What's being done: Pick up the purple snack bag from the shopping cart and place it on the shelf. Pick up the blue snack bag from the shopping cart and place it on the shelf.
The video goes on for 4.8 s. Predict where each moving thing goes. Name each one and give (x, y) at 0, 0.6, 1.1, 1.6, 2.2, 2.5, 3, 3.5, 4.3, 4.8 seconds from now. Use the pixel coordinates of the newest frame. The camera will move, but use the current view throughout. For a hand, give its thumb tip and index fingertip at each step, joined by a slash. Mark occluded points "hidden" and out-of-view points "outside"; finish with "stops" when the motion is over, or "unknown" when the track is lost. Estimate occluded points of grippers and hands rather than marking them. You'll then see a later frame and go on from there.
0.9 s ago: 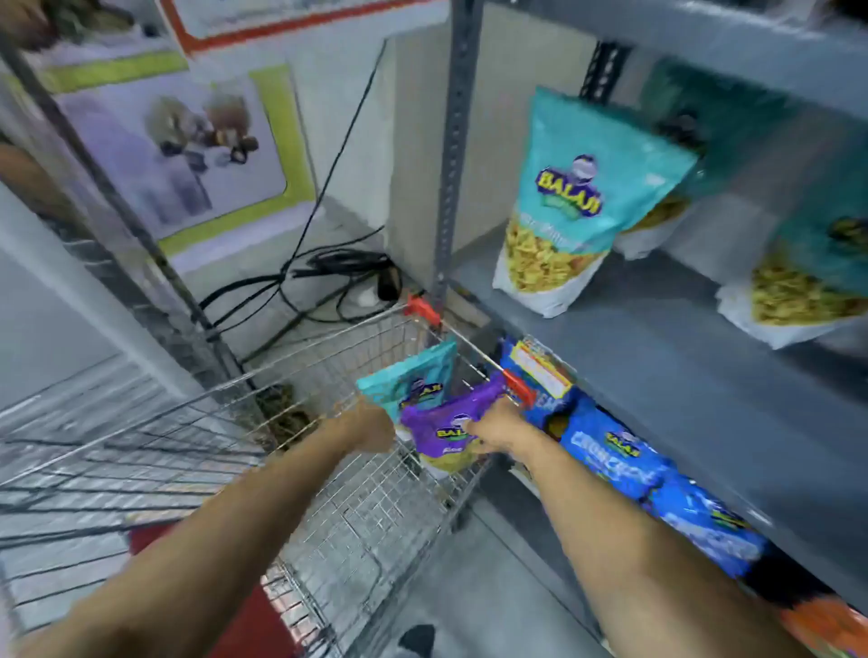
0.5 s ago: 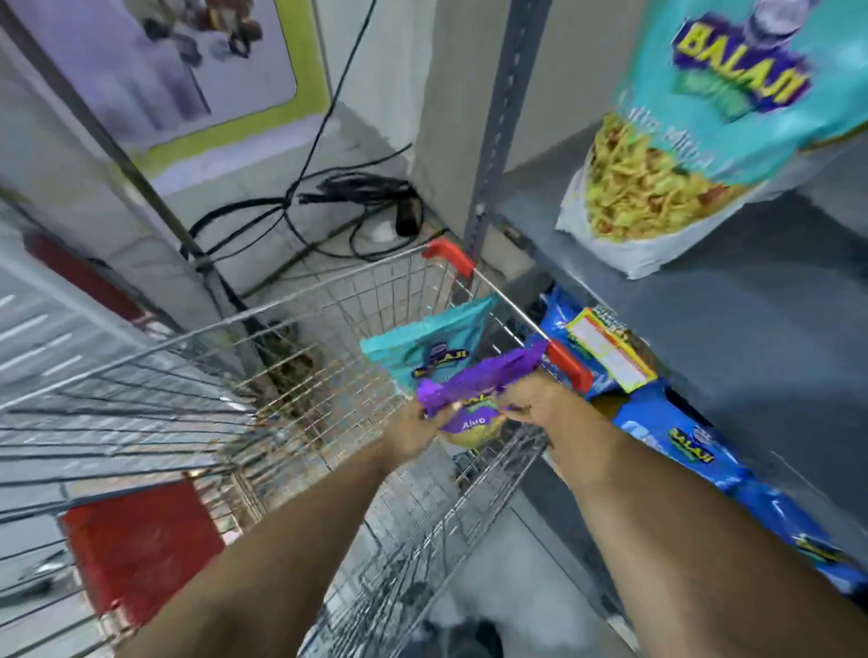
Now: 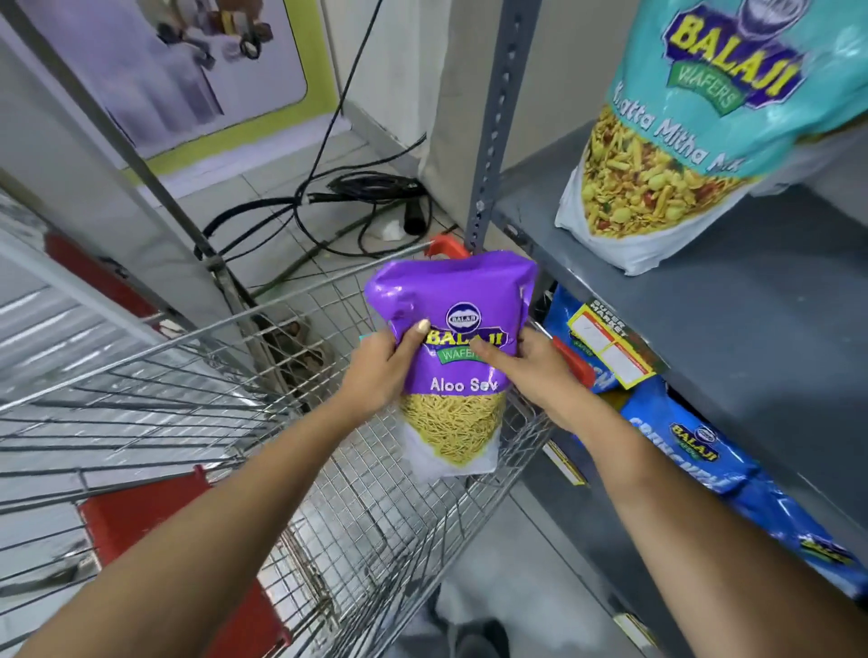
purple Aloo Sev snack bag: (453, 364) hidden outside outside hidden hidden hidden hidden outside outside
teal Khatta Mitha snack bag: (432, 349) (432, 349) (432, 349) (432, 349) (432, 349) (429, 352) (421, 346) (643, 316) outside outside
teal Khatta Mitha snack bag: (705, 102) (705, 102) (705, 102) (705, 102) (705, 102) (705, 102) (705, 102) (705, 102) (705, 102) (663, 114)
left hand: (424, 321)/(416, 354) outside/(691, 264) outside outside (400, 362)/(382, 382) (401, 401)/(381, 364) (404, 291)/(403, 301) (621, 235)/(592, 245) (867, 195)/(850, 189) (671, 271)/(586, 160)
right hand: (467, 341)/(476, 332) outside outside outside (531, 391)/(527, 397) (450, 376)/(467, 352) (439, 297)/(438, 303) (724, 281)/(693, 289) outside (845, 374)/outside

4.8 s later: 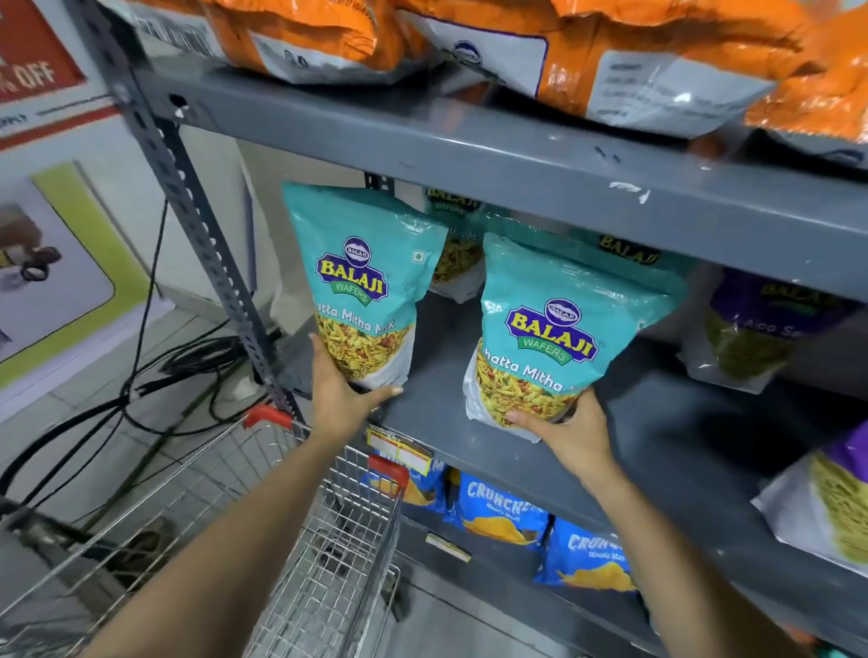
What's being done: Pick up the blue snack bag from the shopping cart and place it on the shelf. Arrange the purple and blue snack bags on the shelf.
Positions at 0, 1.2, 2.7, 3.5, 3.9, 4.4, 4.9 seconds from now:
purple Aloo Sev snack bag: (830, 499) (830, 499) (843, 453) (809, 441) (815, 445) stops
teal Khatta Mitha snack bag: (549, 339) (564, 360) (551, 357) (551, 357) (551, 357) (561, 357) (567, 356)
left hand: (401, 387)/(321, 332) (388, 401)/(381, 392) (815, 562)/(743, 461) (761, 540)/(685, 451) (563, 486)/(487, 418) (570, 459)/(493, 384) (572, 457)/(497, 385)
right hand: (507, 419)/(549, 373) (560, 460)/(611, 401) outside outside (757, 548)/(845, 514) (743, 555)/(844, 505) (745, 554)/(843, 505)

